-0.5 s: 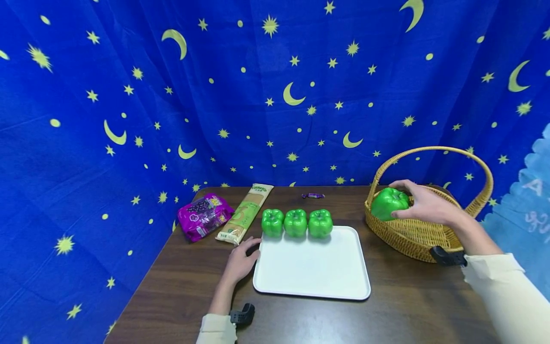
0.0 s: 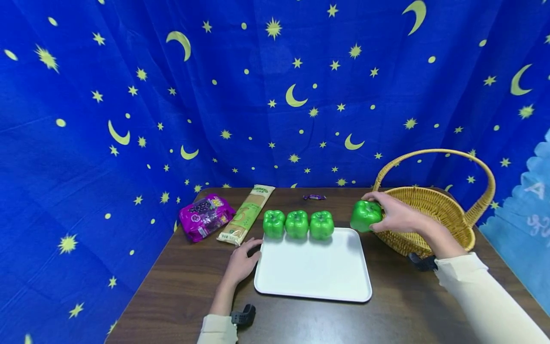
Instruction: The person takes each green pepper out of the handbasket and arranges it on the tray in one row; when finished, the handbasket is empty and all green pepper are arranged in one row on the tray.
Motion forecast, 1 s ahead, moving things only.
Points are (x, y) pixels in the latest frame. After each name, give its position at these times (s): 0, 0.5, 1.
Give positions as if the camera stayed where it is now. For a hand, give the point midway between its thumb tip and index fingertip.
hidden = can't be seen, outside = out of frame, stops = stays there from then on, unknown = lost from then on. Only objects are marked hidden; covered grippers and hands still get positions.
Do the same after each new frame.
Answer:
green bell pepper: (366, 216) (353, 223) (348, 227)
right hand: (365, 214) (351, 222) (347, 225)

